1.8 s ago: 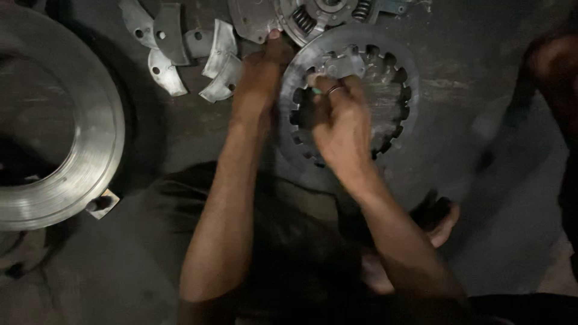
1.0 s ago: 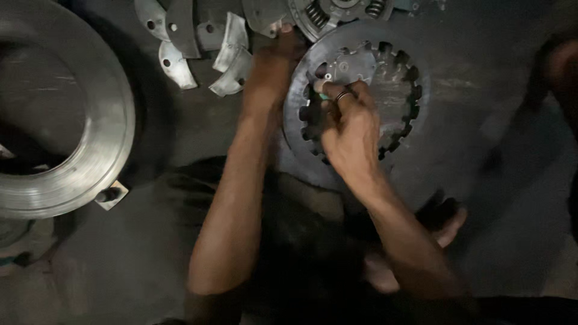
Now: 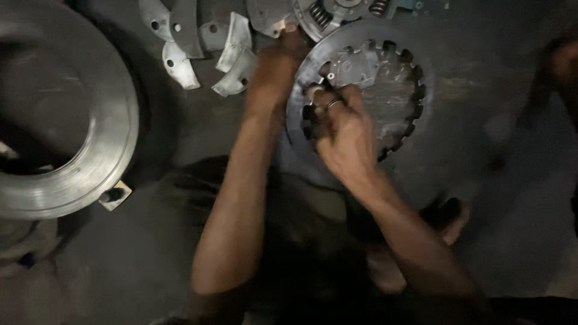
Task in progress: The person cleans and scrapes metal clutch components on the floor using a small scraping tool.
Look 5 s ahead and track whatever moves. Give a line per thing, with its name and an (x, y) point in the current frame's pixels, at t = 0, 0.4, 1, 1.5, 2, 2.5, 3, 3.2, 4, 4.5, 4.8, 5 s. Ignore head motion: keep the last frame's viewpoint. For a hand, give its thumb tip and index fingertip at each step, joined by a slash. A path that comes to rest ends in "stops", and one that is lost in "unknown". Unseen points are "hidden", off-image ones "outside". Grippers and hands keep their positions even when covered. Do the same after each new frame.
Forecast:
green-handled scraping blade: (324, 96) (324, 96) (326, 85) (329, 83) (329, 84) (331, 83) (330, 84) (332, 83) (329, 82) hidden hidden hidden
right hand: (325, 113)/(315, 95) (332, 103)/(319, 80) (339, 98)/(326, 74) (341, 97)/(330, 73) (337, 91)/(326, 72) (342, 91)/(329, 68) (341, 91)/(332, 72) (344, 92)/(332, 70) (347, 100)/(330, 69) (335, 106)/(322, 74) (339, 107)/(326, 74) (332, 109)/(318, 80)

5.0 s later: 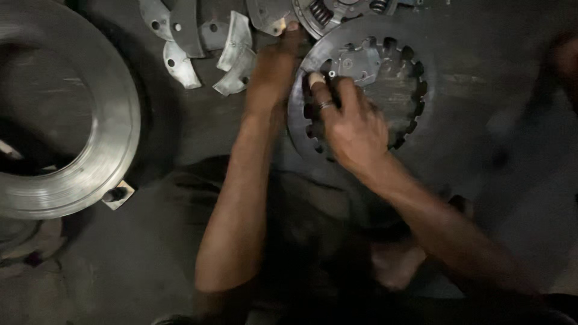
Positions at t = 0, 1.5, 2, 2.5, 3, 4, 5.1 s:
left hand: (291, 21)/(310, 56) (290, 25)/(312, 53) (293, 29)/(306, 46) (287, 30)/(299, 54) (307, 47)/(309, 55) (306, 54)/(306, 56) (307, 52)/(306, 55)
right hand: (331, 107)/(316, 79) (334, 117)/(319, 94) (344, 121)/(332, 94) (355, 111)/(353, 87) (344, 104)/(341, 77) (344, 105)/(335, 77) (351, 95)/(350, 66)

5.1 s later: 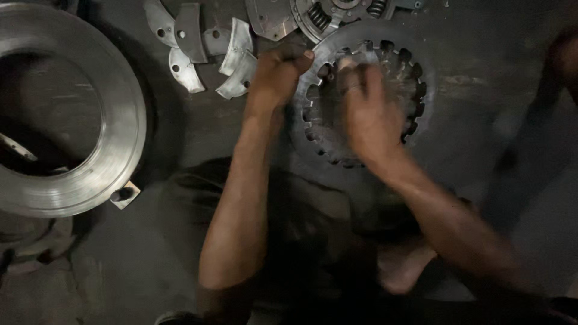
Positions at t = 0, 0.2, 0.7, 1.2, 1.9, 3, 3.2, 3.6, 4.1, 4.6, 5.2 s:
left hand: (307, 56)/(306, 59) (308, 56)/(309, 59) (311, 54)/(311, 55) (308, 53)/(305, 56) (305, 54)/(305, 53) (306, 54)/(305, 62) (306, 55)/(306, 60) (307, 56)/(306, 64) (304, 54)/(302, 57) (301, 51)/(300, 54) (295, 35)/(302, 50)
right hand: (352, 98)/(350, 69) (358, 87)/(359, 63) (368, 84)/(367, 59) (362, 91)/(360, 66) (360, 89)/(359, 61) (373, 82)/(376, 55) (377, 69)/(381, 42) (375, 76)/(380, 48) (368, 76)/(369, 48) (363, 85)/(361, 49) (333, 104)/(324, 84)

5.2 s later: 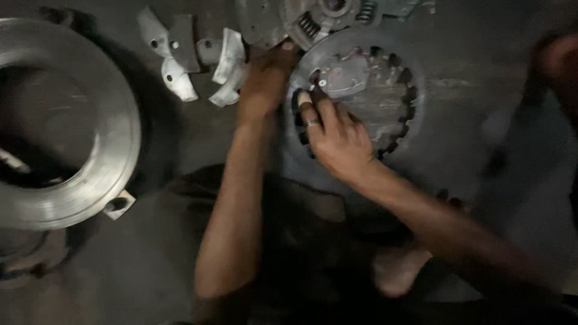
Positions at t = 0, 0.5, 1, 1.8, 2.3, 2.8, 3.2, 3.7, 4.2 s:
metal ring with inner teeth: (353, 107) (361, 109) (334, 33) (334, 33) (334, 33) (334, 33) (324, 43) (322, 34) (326, 37)
green-handled scraping blade: hidden (321, 94) (351, 108) (355, 89) (357, 77) (341, 34) (319, 10) (315, 11) (313, 18)
left hand: (292, 46)/(299, 61) (294, 45)/(297, 51) outside outside outside/(213, 2) outside (240, 10)/(238, 14) (239, 6)/(238, 7) (245, 8)/(242, 13)
right hand: (329, 112)/(320, 93) (334, 123)/(322, 96) (351, 113)/(358, 86) unknown

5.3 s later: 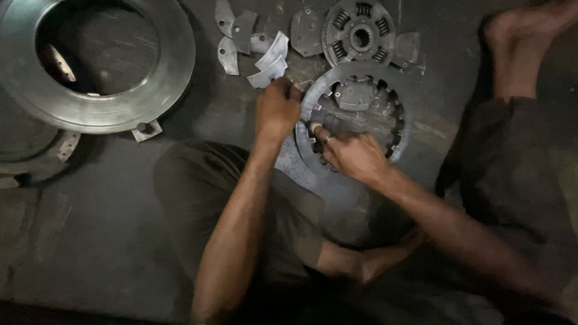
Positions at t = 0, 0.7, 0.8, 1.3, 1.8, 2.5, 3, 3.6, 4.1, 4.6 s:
metal ring with inner teeth: (353, 122) (379, 126) (385, 133) (415, 135) (418, 127) (350, 105) stops
green-handled scraping blade: (316, 138) (452, 167) (456, 171) (473, 180) (422, 148) (363, 75) (360, 78) (347, 82) (341, 92) (333, 106)
left hand: (297, 86)/(293, 89) (324, 103)/(295, 84) (325, 98)/(295, 82) (400, 90)/(420, 56) (327, 47)/(324, 36) (309, 62)/(301, 65) (313, 61)/(305, 63) (309, 55)/(303, 67) (307, 50)/(301, 60) (306, 47)/(302, 60)
right hand: (329, 150)/(319, 121) (450, 165)/(464, 149) (456, 169)/(469, 153) (472, 179)/(486, 162) (417, 156)/(433, 136) (357, 85)/(369, 66) (357, 94)/(363, 71) (344, 96)/(348, 70) (340, 110)/(343, 87) (333, 119)/(327, 95)

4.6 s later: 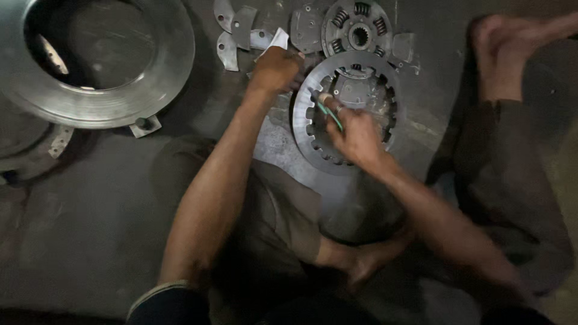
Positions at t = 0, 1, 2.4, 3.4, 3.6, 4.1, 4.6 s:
metal ring with inner teeth: (349, 113) (352, 110) (351, 110) (351, 111) (353, 113) (346, 111) (363, 124)
green-handled scraping blade: (329, 114) (326, 118) (316, 119) (311, 118) (313, 116) (322, 132) (404, 199)
left hand: (302, 56)/(298, 68) (304, 54)/(301, 67) (303, 54)/(304, 62) (304, 52)/(303, 58) (304, 54)/(300, 61) (307, 56)/(307, 68) (348, 78)/(349, 97)
right hand: (329, 126)/(323, 102) (329, 125)/(322, 100) (326, 131)/(319, 110) (317, 130)/(310, 105) (318, 127)/(311, 99) (330, 146)/(324, 117) (406, 199)/(406, 179)

